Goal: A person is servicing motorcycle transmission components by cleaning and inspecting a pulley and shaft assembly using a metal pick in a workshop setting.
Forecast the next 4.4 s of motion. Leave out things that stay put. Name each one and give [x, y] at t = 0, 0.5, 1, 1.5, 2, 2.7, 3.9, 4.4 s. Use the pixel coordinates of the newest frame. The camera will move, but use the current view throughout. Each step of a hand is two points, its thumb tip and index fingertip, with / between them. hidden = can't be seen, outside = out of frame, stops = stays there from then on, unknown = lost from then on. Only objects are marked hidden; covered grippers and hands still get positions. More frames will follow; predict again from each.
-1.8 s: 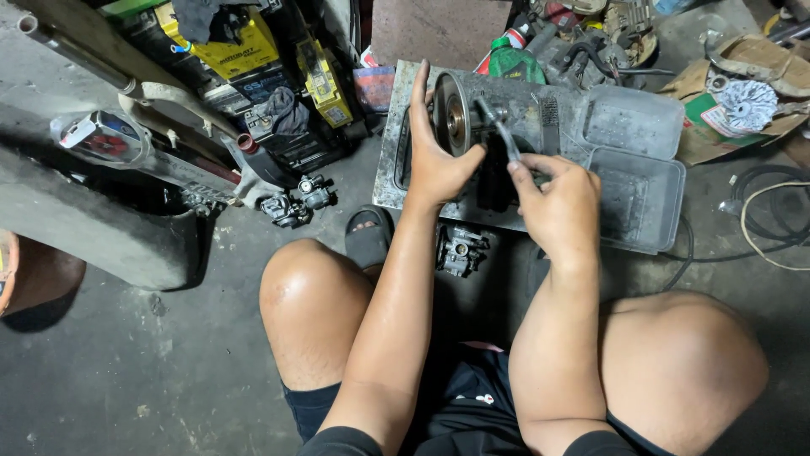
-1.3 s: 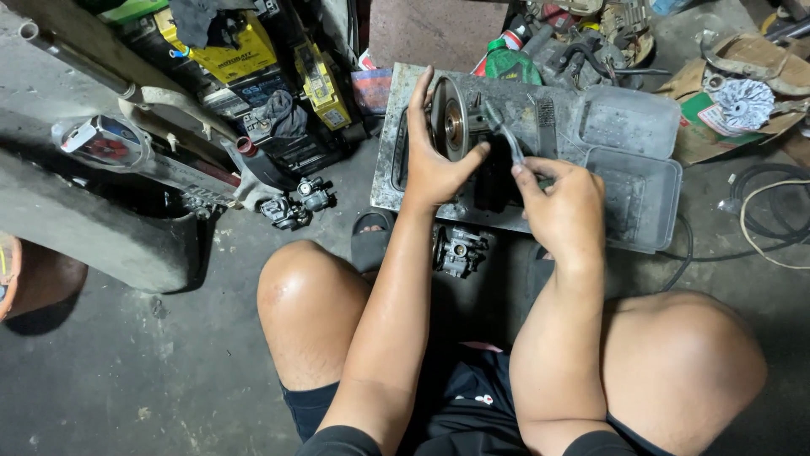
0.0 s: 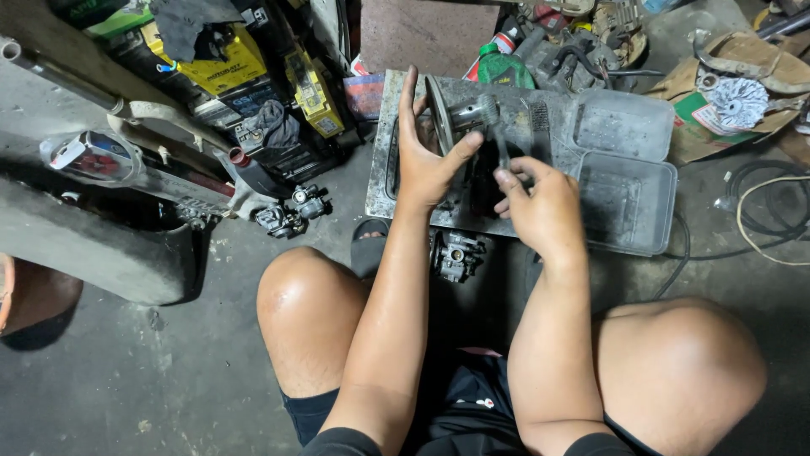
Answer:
round metal pulley half with hollow shaft: [447, 117] [450, 118] [450, 120] [441, 119] [434, 123] [405, 126] [444, 157] [428, 138]
grimy toothbrush with green handle end: [501, 147] [495, 152] [506, 147] [487, 155] [471, 160] [459, 174] [496, 149] [485, 154]
left hand: [479, 140]/[412, 72] [488, 144]/[420, 72] [492, 148]/[420, 72] [478, 147]/[410, 74] [466, 149]/[407, 75] [338, 118]/[392, 82] [404, 119]/[467, 142] [374, 107]/[430, 95]
right hand: [502, 179]/[505, 172] [500, 185]/[500, 181] [512, 179]/[508, 177] [493, 184]/[490, 179] [479, 187]/[478, 180] [474, 189]/[472, 181] [516, 169]/[509, 164] [490, 183]/[484, 188]

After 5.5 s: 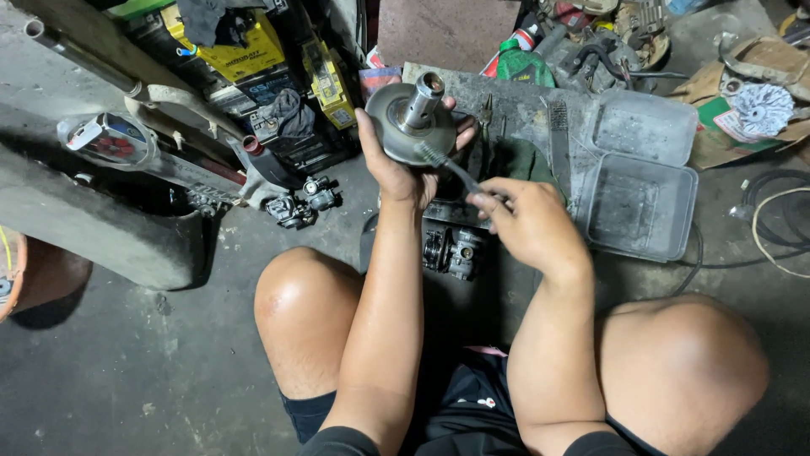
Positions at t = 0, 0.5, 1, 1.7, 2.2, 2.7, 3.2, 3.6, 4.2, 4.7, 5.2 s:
round metal pulley half with hollow shaft: [413, 122] [420, 124] [436, 134] [454, 149] [450, 148] [424, 127] [420, 127] [429, 131] [447, 131] [468, 134] [490, 148]
grimy toothbrush with green handle end: [466, 179] [484, 164] [503, 150] [502, 144] [500, 145] [506, 126] [490, 152] [494, 153] [511, 163] [577, 130] [582, 135]
left hand: [349, 110]/[414, 92] [354, 103]/[418, 82] [375, 105]/[441, 88] [402, 107]/[471, 109] [408, 106]/[469, 127] [439, 114]/[414, 88] [434, 103]/[402, 92] [437, 104]/[410, 95] [450, 103]/[427, 94] [472, 107]/[448, 86] [497, 151]/[490, 99]
right hand: [485, 202]/[478, 197] [498, 190]/[492, 187] [512, 167]/[505, 168] [519, 175]/[506, 172] [515, 178]/[506, 176] [516, 153]/[509, 151] [502, 178]/[506, 175] [499, 178]/[503, 176] [518, 194]/[520, 193] [552, 154]/[554, 150] [551, 151]/[552, 154]

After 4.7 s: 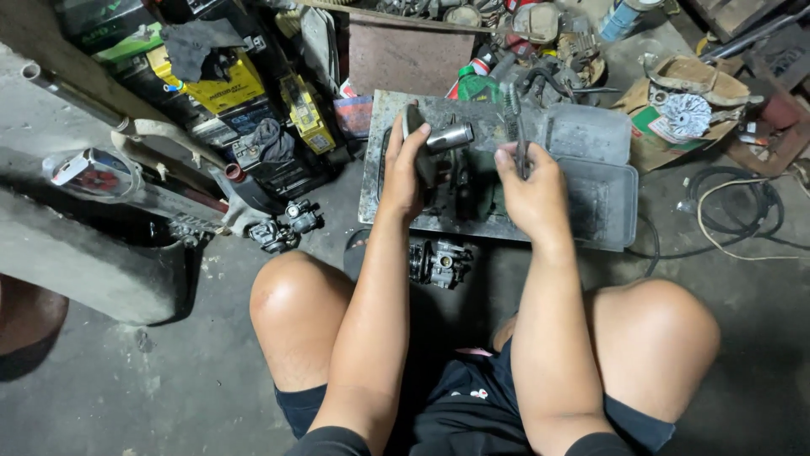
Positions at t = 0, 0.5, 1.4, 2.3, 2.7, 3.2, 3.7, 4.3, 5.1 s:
round metal pulley half with hollow shaft: [427, 143] [447, 154] [450, 151] [465, 132] [453, 145] [428, 131] [394, 118] [392, 123] [388, 131]
grimy toothbrush with green handle end: [520, 134] [525, 138] [528, 130] [543, 119] [531, 133] [503, 143] [459, 176] [458, 177] [460, 143]
left hand: [427, 117]/[407, 104] [453, 156]/[443, 112] [423, 125]/[448, 86] [440, 109]/[457, 74] [428, 104]/[435, 108] [427, 103]/[415, 102] [385, 95]/[396, 89] [387, 104]/[384, 83] [390, 113]/[369, 98]
right hand: [501, 157]/[503, 153] [500, 154]/[502, 157] [497, 155]/[498, 156] [511, 139]/[511, 135] [499, 142]/[500, 145] [491, 135]/[486, 136] [467, 186]/[460, 176] [471, 197]/[465, 190] [476, 169]/[471, 156]

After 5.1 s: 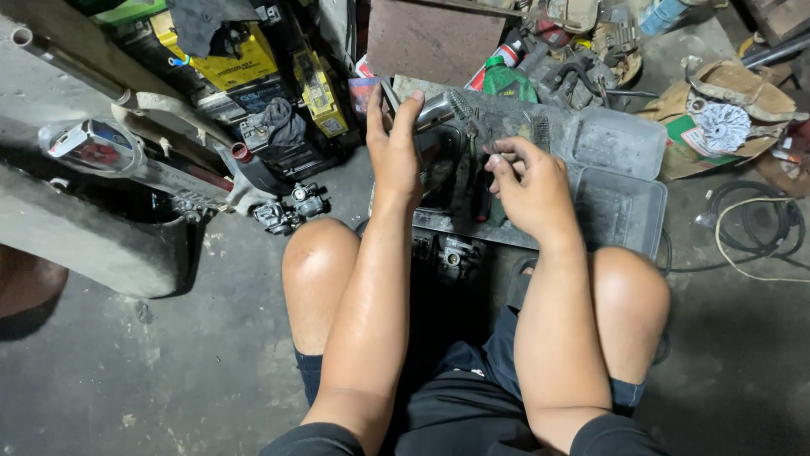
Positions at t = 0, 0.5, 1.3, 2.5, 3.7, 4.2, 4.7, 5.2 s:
round metal pulley half with hollow shaft: [406, 120] [411, 119] [406, 121] [413, 125] [442, 122] [431, 119] [423, 133] [461, 131]
grimy toothbrush with green handle end: [482, 137] [489, 139] [471, 151] [472, 163] [495, 157] [507, 137] [515, 129] [520, 146]
left hand: [412, 102]/[388, 82] [429, 119]/[393, 82] [434, 115]/[391, 79] [405, 90]/[385, 90] [485, 144]/[428, 70] [472, 131]/[410, 68] [398, 90]/[391, 94] [398, 91]/[430, 118]
right hand: [497, 166]/[493, 151] [496, 172]/[492, 160] [487, 180]/[480, 162] [482, 174]/[472, 164] [503, 180]/[498, 191] [521, 169]/[513, 162] [486, 160]/[495, 148] [491, 151]/[500, 149]

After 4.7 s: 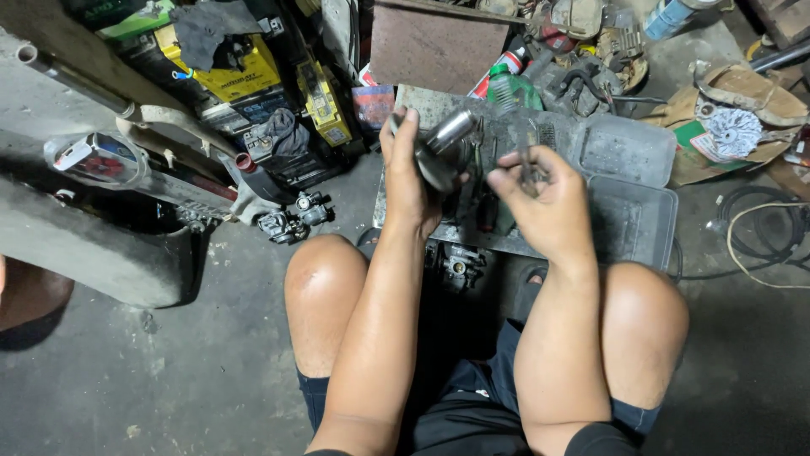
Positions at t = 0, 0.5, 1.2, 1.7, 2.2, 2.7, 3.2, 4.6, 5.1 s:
round metal pulley half with hollow shaft: [429, 148] [468, 147] [481, 189] [440, 140] [424, 132] [416, 128] [416, 130] [427, 133] [442, 137]
grimy toothbrush with green handle end: [523, 144] [528, 163] [542, 166] [534, 127] [479, 184] [487, 171] [466, 151] [450, 190] [460, 168]
left hand: [405, 108]/[397, 108] [404, 110]/[436, 132] [467, 142]/[471, 168] [398, 110]/[434, 127] [363, 118]/[416, 109] [353, 122]/[406, 108] [355, 117]/[399, 99] [377, 117]/[423, 111] [397, 117]/[444, 111]
right hand: [493, 176]/[502, 163] [498, 167]/[508, 166] [506, 165]/[517, 166] [531, 152]/[544, 139] [485, 195]/[485, 185] [495, 179]/[494, 175] [481, 172]/[473, 165] [470, 196]/[456, 195] [468, 182]/[459, 193]

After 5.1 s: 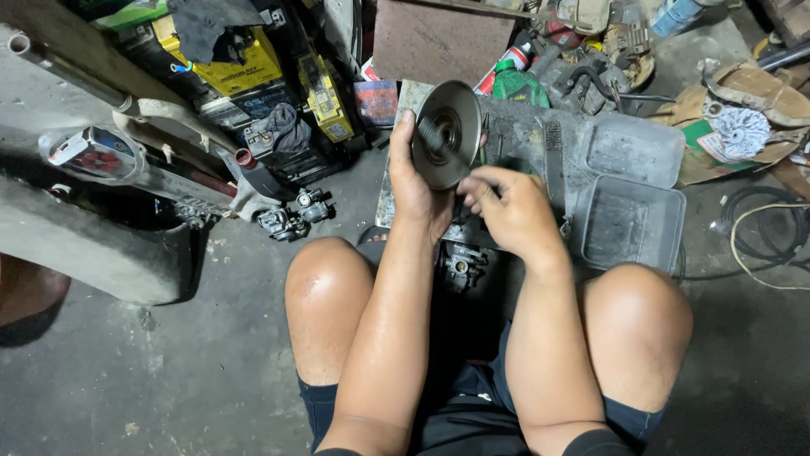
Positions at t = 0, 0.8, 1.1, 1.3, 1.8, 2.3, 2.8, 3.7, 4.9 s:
round metal pulley half with hollow shaft: [445, 134] [451, 140] [444, 139] [448, 139] [429, 131] [414, 126] [404, 124] [410, 129] [425, 135]
grimy toothbrush with green handle end: [463, 166] [480, 150] [469, 150] [482, 146] [469, 168] [462, 167] [460, 172] [470, 168] [484, 160]
left hand: [399, 114]/[447, 107] [410, 116]/[445, 116] [405, 111]/[447, 113] [409, 115]/[442, 114] [389, 124]/[419, 110] [360, 123]/[396, 89] [349, 124]/[388, 92] [355, 126]/[395, 99] [376, 112]/[421, 108]
right hand: [471, 180]/[462, 191] [489, 165]/[482, 182] [483, 169]/[477, 184] [487, 165]/[478, 181] [476, 185]/[468, 204] [465, 183]/[459, 203] [473, 188]/[468, 197] [483, 183]/[482, 184] [493, 173]/[491, 175]

